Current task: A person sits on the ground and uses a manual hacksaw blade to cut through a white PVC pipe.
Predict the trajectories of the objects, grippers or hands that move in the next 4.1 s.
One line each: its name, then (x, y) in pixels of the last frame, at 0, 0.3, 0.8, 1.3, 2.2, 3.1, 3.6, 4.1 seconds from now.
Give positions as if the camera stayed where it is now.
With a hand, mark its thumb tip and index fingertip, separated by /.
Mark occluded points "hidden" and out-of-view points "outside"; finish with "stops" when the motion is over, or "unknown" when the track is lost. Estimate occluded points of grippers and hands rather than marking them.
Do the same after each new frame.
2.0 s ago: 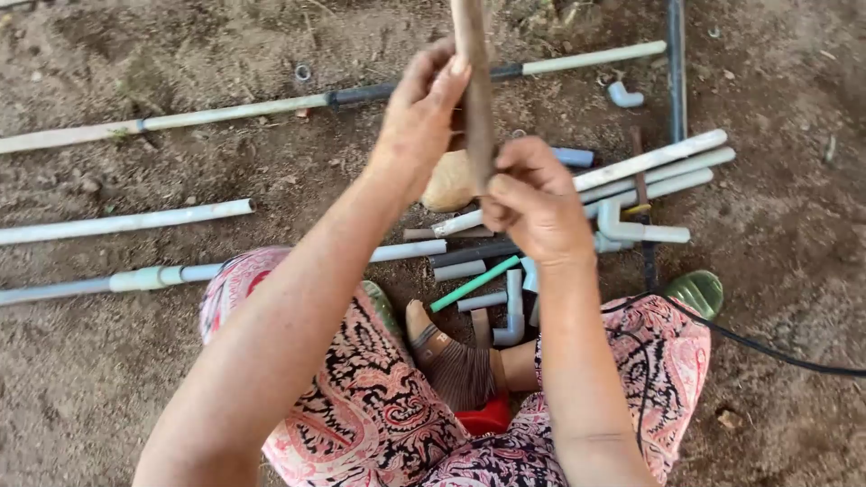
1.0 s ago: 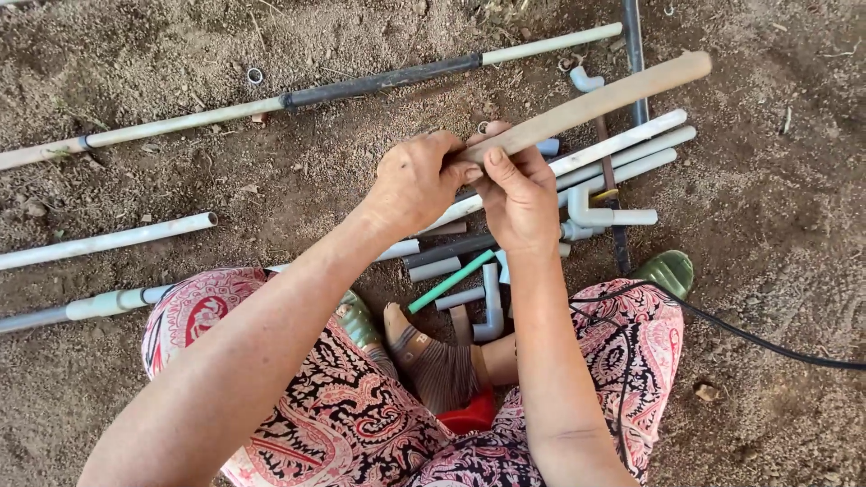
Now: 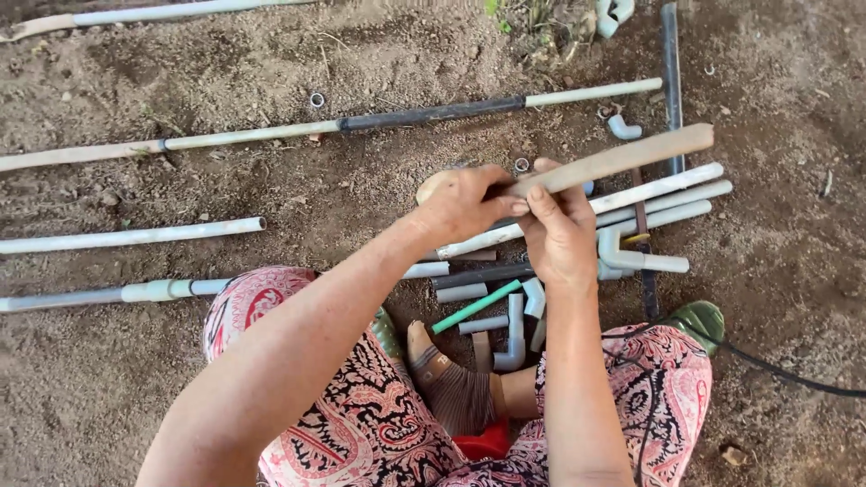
tan pipe: (562, 179) (554, 187) (530, 196) (511, 203) (494, 202) (497, 209) (507, 196) (511, 151)
left hand: (522, 208)/(510, 184) (516, 208)/(507, 182) (495, 212)/(489, 194) (512, 218)/(501, 194) (526, 209)/(512, 188) (538, 210)/(525, 195) (542, 195)/(528, 196) (531, 162)/(493, 100)
right hand: (533, 187)/(539, 164) (531, 196)/(542, 172) (555, 194)/(559, 174) (534, 199)/(544, 178) (548, 187)/(546, 170) (568, 177)/(563, 168) (566, 163)/(565, 164) (479, 219)/(484, 212)

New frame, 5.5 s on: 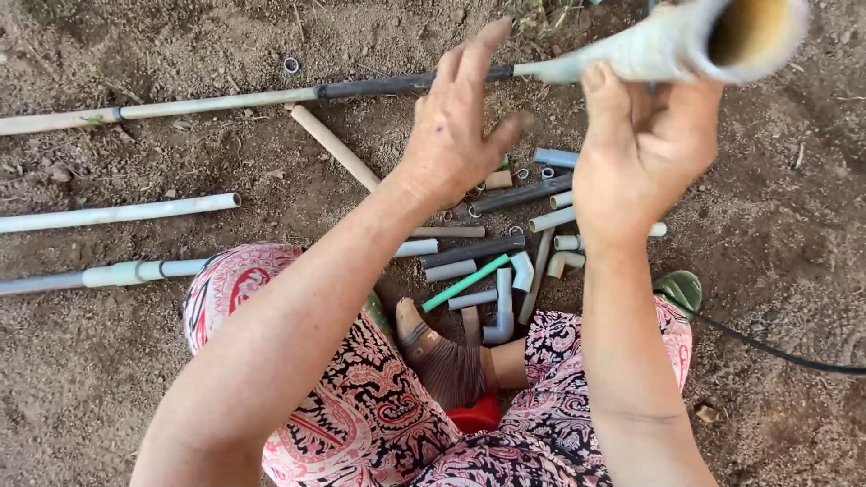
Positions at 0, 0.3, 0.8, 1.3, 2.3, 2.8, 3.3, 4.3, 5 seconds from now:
white PVC pipe: (649, 49) (502, 91) (399, 140) (401, 137) (435, 169) (441, 168) (448, 174) (464, 183) (475, 181)
left hand: (526, 121)/(500, 19) (498, 100)/(518, 62) (445, 157)/(450, 105) (433, 144)/(445, 111) (441, 146)/(459, 144) (447, 164)/(461, 143) (454, 186)/(459, 146) (459, 187)/(462, 155) (464, 195)/(469, 158)
right hand: (592, 65)/(648, 18) (589, 118)/(615, 91) (649, 245)/(652, 244) (484, 216)/(485, 203) (509, 195)/(505, 202) (481, 212)/(486, 211) (500, 200)/(506, 205) (510, 164)/(530, 149) (525, 189)/(530, 185)

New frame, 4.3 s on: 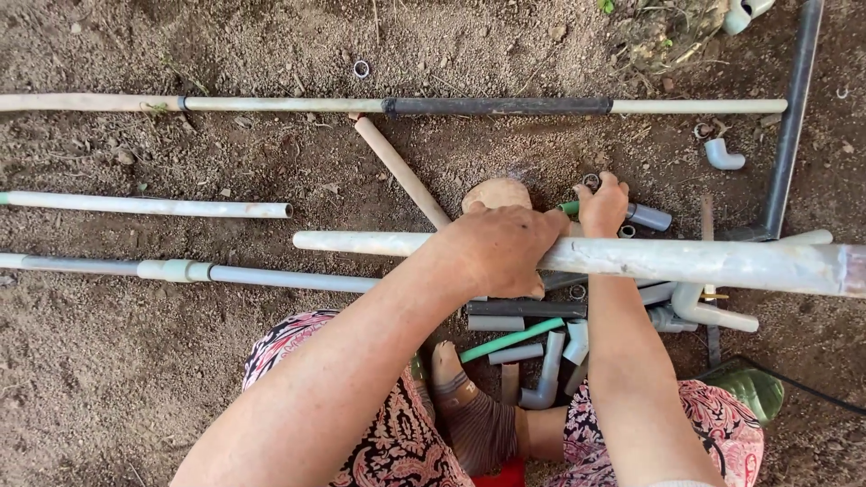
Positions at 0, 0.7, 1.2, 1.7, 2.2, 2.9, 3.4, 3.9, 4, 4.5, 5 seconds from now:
white PVC pipe: (534, 253) (549, 262) (559, 270) (550, 281) (547, 270) (553, 274) (536, 276) (524, 296) (527, 271) (522, 291) (524, 264)
left hand: (537, 294)/(545, 243) (542, 308)/(554, 251) (548, 315)/(569, 249) (549, 328)/(565, 261) (546, 314)/(561, 254) (548, 320)/(567, 254) (526, 307)/(551, 253) (516, 324)/(540, 265) (521, 321)/(542, 260) (522, 329)/(542, 269) (531, 315)/(544, 249)
right hand: (578, 189)/(604, 175) (590, 221)/(596, 216) (635, 225)/(637, 231) (615, 230)/(630, 232) (628, 240)/(639, 244) (620, 219)/(605, 234) (506, 277)/(501, 286) (525, 324)/(517, 318) (539, 293)/(530, 288) (744, 166)/(705, 179) (599, 267)/(594, 269)

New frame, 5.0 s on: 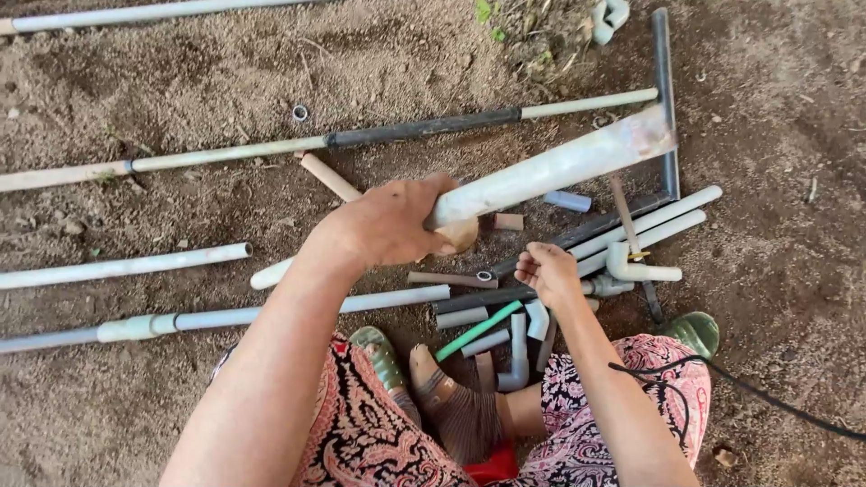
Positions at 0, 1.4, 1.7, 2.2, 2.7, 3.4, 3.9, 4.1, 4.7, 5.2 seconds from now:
white PVC pipe: (436, 211) (457, 202) (469, 203) (473, 208) (473, 207) (456, 209) (390, 236) (347, 239) (357, 243) (353, 250)
black-handled saw blade: (633, 246) (633, 246) (633, 246) (633, 246) (633, 246) (650, 230) (666, 219) (709, 208) (572, 250) (482, 241)
left hand: (446, 249)/(452, 199) (462, 240)/(466, 187) (468, 244)/(471, 192) (463, 240)/(473, 194) (463, 243)/(469, 192) (477, 248)/(468, 196) (433, 253)/(427, 215) (400, 230)/(397, 223) (447, 222)/(434, 201) (474, 212)/(467, 200)
right hand: (534, 243)/(532, 247) (541, 250)/(543, 245) (534, 268)/(535, 266) (478, 258)/(483, 255) (484, 268)/(487, 259) (680, 286)/(689, 283) (676, 274)/(684, 273) (693, 265)/(707, 256) (575, 280)/(575, 270) (511, 280)/(508, 267)

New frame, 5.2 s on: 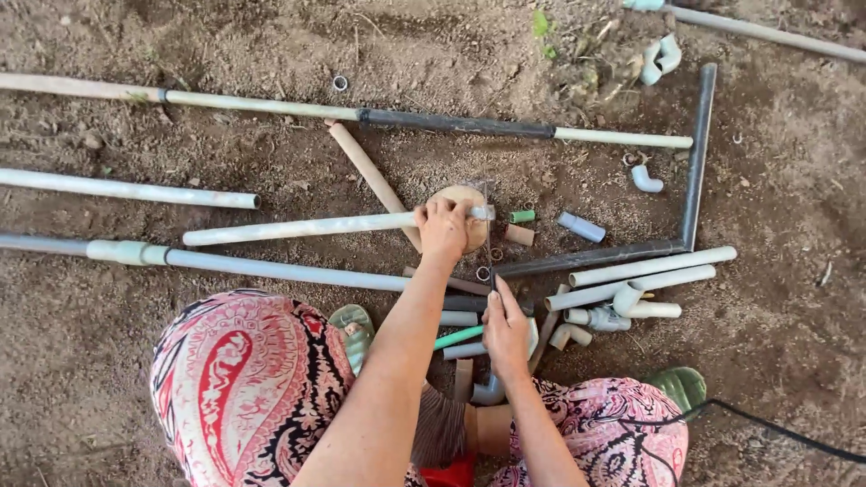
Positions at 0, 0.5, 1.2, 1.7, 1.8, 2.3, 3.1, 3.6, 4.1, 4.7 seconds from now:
black-handled saw blade: (489, 250) (438, 246) (423, 230) (429, 206) (433, 192) (423, 217) (441, 226) (437, 230) (446, 188) (447, 233)
right hand: (497, 296)/(497, 282) (493, 300)/(496, 284) (479, 260)/(486, 246) (483, 255)/(492, 241) (483, 241)/(490, 226) (480, 271)/(490, 254) (497, 287)/(507, 270) (490, 281)/(491, 284) (489, 241)/(491, 249) (492, 286)/(504, 285)

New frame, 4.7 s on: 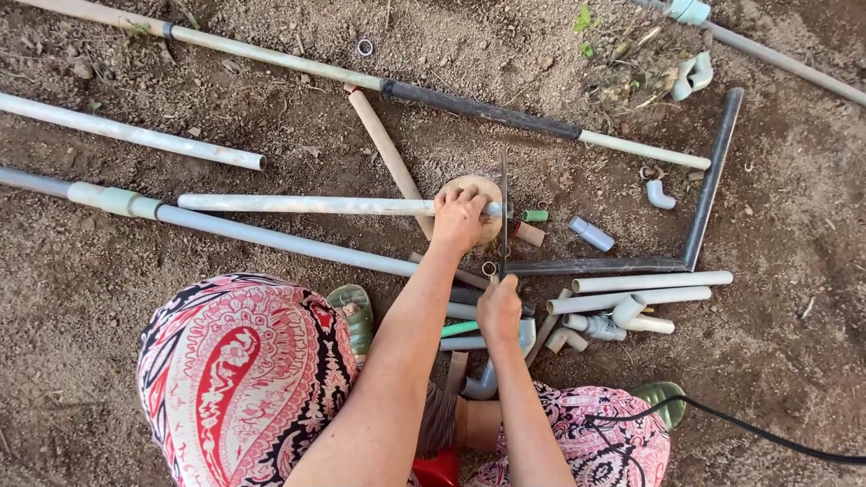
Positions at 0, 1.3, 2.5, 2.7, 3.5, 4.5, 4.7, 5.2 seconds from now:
black-handled saw blade: (505, 230) (503, 198) (505, 191) (505, 193) (505, 193) (505, 184) (506, 189) (502, 247)
right hand: (498, 280)/(507, 280) (497, 254)/(506, 251) (500, 237)/(502, 245) (499, 241)/(501, 251) (496, 240)/(500, 249) (495, 236)/(501, 241) (496, 241)/(501, 244) (494, 295)/(509, 294)

